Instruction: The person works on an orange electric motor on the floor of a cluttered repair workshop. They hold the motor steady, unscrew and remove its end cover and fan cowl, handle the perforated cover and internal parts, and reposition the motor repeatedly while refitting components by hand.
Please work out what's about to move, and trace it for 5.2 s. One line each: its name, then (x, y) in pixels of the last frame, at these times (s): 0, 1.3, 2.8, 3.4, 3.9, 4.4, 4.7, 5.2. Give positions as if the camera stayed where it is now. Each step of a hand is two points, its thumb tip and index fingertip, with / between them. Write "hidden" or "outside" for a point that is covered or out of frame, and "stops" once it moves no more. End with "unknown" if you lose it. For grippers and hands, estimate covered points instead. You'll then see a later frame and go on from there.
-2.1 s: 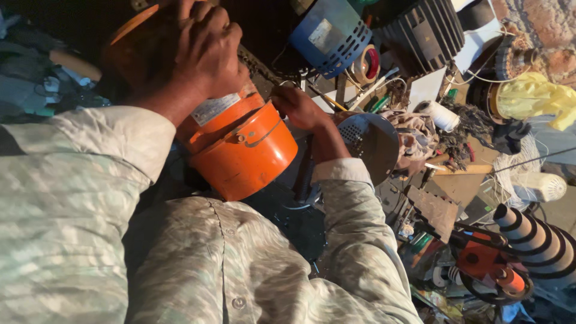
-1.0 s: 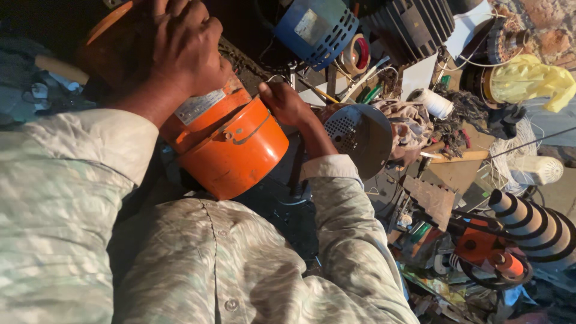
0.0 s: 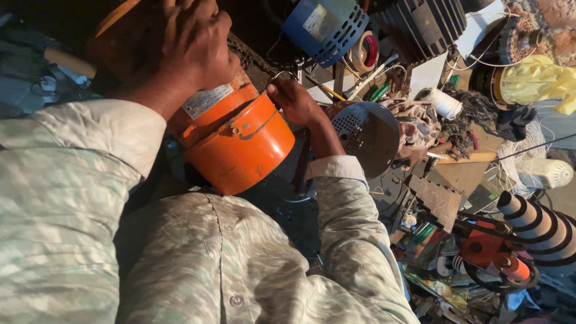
left hand: (221, 49)/(216, 37) (224, 51)/(220, 30) (245, 66)/(244, 28) (241, 63)/(240, 23) (234, 60)/(232, 21) (227, 56)/(226, 21) stops
right hand: (271, 89)/(271, 93) (270, 93)/(270, 92) (226, 138)/(240, 139) (222, 137)/(234, 121) (217, 135)/(234, 126) (215, 134)/(234, 123) (229, 139)/(237, 121) (226, 143)/(236, 120)

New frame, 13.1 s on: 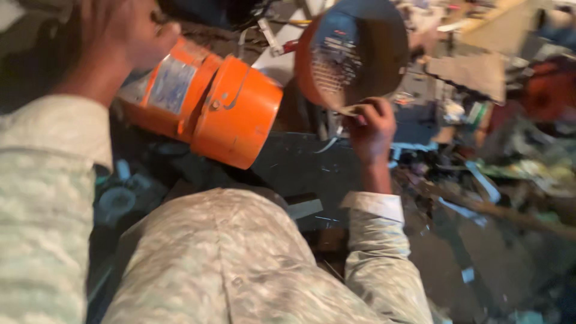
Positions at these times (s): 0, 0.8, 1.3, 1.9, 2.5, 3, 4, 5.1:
orange electric motor: hidden (128, 118) (133, 91) (137, 83) (143, 82) (141, 87) (132, 84) (132, 84)
orange perforated motor cover: (351, 54) (228, 27) outside (15, 10) (34, 17) (73, 31) (63, 30) (68, 33)
right hand: (347, 117)/(357, 110) (250, 123)/(256, 114) (169, 70)/(172, 26) (177, 69)/(184, 42) (172, 69)/(183, 45) (168, 65)/(182, 46) outside outside

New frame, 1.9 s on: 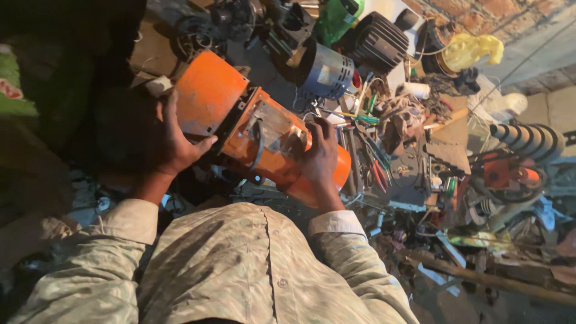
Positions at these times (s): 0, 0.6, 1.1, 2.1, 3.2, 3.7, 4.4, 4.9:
orange perforated motor cover: (207, 95) (217, 100) (216, 107) (222, 107) (214, 109) stops
left hand: (215, 139)/(173, 93) (219, 144)/(179, 94) (171, 100)/(169, 88) (177, 111)/(203, 112) (171, 113)/(193, 111) (177, 108)/(184, 104) (177, 111)/(186, 106) (166, 84)/(173, 74)
right hand: (296, 138)/(308, 124) (292, 138)/(304, 125) (292, 135)/(304, 125) (238, 52)/(238, 73) (232, 78)/(243, 85) (233, 78)/(238, 85) (237, 77)/(244, 80) (310, 146)/(320, 129)

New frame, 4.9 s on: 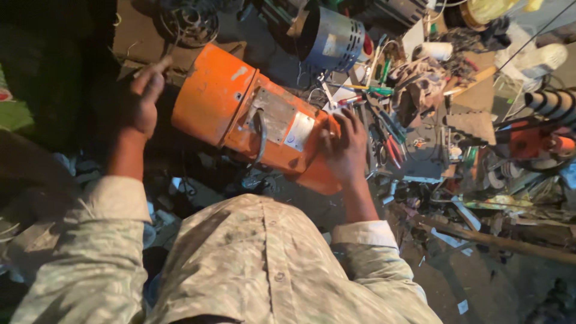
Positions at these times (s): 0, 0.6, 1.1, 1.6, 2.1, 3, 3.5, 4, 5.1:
left hand: (159, 74)/(165, 59) (201, 78)/(213, 70) (186, 79)/(199, 62) (161, 89)/(190, 83) (142, 115)/(168, 103) (194, 82)/(198, 65) (193, 101)/(203, 85) (194, 97)/(204, 76) (209, 48)/(222, 39)
right hand: (321, 130)/(332, 111) (316, 133)/(330, 114) (315, 130)/(329, 115) (276, 142)/(299, 98) (226, 74)/(238, 64) (233, 72)/(236, 60) (233, 86)/(236, 59) (234, 81)/(236, 59) (357, 142)/(359, 129)

